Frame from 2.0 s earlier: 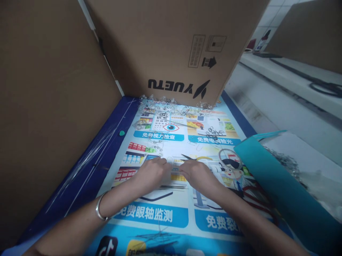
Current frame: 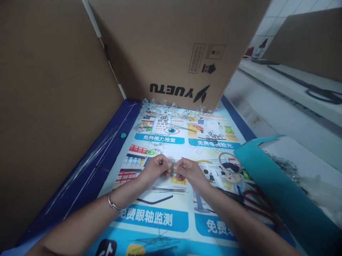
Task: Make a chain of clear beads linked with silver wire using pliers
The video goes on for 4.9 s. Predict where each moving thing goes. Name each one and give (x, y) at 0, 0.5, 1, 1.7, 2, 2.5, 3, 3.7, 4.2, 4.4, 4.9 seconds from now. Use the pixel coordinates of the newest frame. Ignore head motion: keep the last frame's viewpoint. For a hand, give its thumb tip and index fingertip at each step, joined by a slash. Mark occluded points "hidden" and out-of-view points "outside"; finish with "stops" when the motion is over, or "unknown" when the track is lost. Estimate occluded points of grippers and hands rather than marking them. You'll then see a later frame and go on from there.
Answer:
short silver wire: hidden hidden (168, 187) (176, 178) (176, 175) (176, 175) (175, 167) hidden hidden hidden hidden
right hand: (174, 166)/(176, 168) (188, 192)/(184, 193) (188, 192)/(183, 194) (189, 181)/(189, 185) (186, 180)/(186, 185) (186, 182)/(182, 183) (177, 171)/(178, 171) (177, 169)/(179, 170) (177, 169)/(178, 170) (184, 176)/(183, 177) (187, 194)/(183, 195)

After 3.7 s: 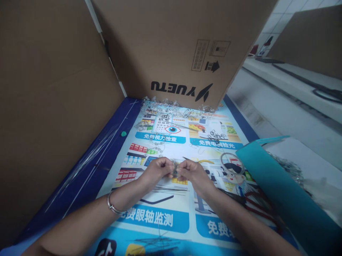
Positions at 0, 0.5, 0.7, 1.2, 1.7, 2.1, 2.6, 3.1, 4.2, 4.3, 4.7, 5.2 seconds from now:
bunch of bent silver wires: (175, 170) (174, 169) (172, 165) (171, 165) (171, 164) (172, 167) (172, 168) (173, 169) stops
short silver wire: hidden hidden hidden hidden (169, 186) (178, 178) (177, 175) (177, 175) hidden hidden hidden hidden
left hand: (177, 167)/(172, 170) (175, 166)/(172, 168) (171, 163)/(168, 165) (168, 163)/(169, 163) (168, 163)/(169, 161) (168, 175)/(169, 180) (166, 177)/(166, 181) (168, 179)/(169, 182) (176, 168)/(172, 169) stops
right hand: (178, 169)/(180, 170) (178, 169)/(179, 169) (185, 176)/(184, 177) (187, 194)/(184, 195) (190, 191)/(187, 194) (193, 185)/(191, 188) (190, 181)/(186, 184) (188, 181)/(185, 184) (178, 167)/(180, 170) stops

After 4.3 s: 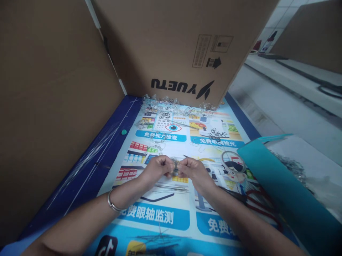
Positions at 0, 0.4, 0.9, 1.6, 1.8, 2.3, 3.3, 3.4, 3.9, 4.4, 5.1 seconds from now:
short silver wire: hidden hidden hidden hidden hidden (170, 186) (177, 175) (177, 176) (177, 175) (179, 176) (177, 167)
left hand: (177, 166)/(173, 167) (178, 166)/(172, 168) (178, 167)/(173, 169) (171, 163)/(169, 160) (172, 162)/(169, 159) (170, 164)/(170, 161) (169, 170)/(170, 175) (168, 175)/(167, 182) (165, 178)/(166, 183) (170, 182)/(171, 185) (170, 169)/(173, 172)
right hand: (178, 165)/(181, 168) (178, 164)/(180, 167) (178, 164)/(179, 167) (188, 195)/(184, 197) (186, 192)/(183, 194) (188, 190)/(186, 193) (191, 181)/(189, 183) (191, 181)/(190, 184) (189, 180)/(188, 185) (189, 183)/(185, 186) (183, 172)/(182, 174)

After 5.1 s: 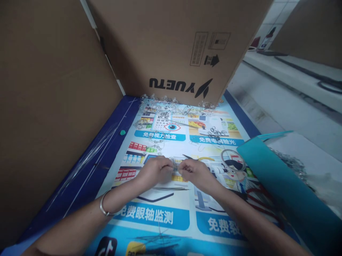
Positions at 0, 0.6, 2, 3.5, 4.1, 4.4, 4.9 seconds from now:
short silver wire: hidden hidden (168, 189) (177, 166) hidden hidden hidden
left hand: (169, 168)/(172, 171) (176, 166)/(173, 167) (171, 165)/(171, 163) (166, 168)/(169, 172) (174, 165)/(173, 167) stops
right hand: (182, 172)/(181, 173) (177, 165)/(178, 167) (186, 192)/(182, 195) (187, 170)/(185, 175) (177, 163)/(178, 167) stops

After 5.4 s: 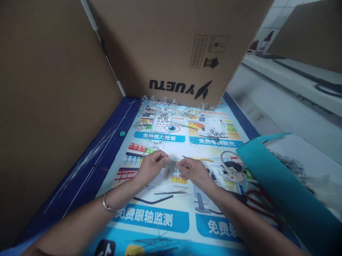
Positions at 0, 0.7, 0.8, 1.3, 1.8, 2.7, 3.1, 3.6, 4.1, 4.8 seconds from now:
left hand: (168, 159)/(168, 161) (163, 167)/(161, 168) (163, 167)/(161, 167) (166, 168)/(162, 169) (166, 168)/(162, 170) (166, 168)/(164, 171) (166, 169)/(165, 171) (166, 169)/(165, 171) (166, 168)/(165, 171) (163, 179)/(160, 178)
right hand: (179, 167)/(179, 168) (180, 168)/(179, 167) (180, 169)/(179, 167) (180, 169)/(178, 172) (179, 169)/(178, 167) (180, 169)/(178, 171) (180, 169)/(178, 171) (181, 169)/(178, 172) (182, 170)/(180, 173) (179, 168)/(187, 175)

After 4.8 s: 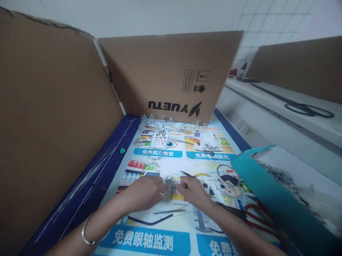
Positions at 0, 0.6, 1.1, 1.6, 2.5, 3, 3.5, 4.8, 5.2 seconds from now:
loose bundle of straight wires: outside outside outside outside outside outside outside outside (168, 254)
left hand: (162, 196)/(160, 195) (144, 163)/(142, 166) (148, 161)/(150, 160) (148, 161)/(152, 159) (149, 160)/(150, 157) (166, 186)/(167, 179) (166, 184)/(167, 180) outside outside
right hand: (177, 183)/(186, 190) (178, 184)/(186, 190) (178, 184)/(187, 191) (179, 185)/(186, 191) (179, 184)/(176, 181) (179, 187)/(174, 183) (188, 184)/(186, 176) (195, 185)/(191, 176) (195, 185)/(191, 177)

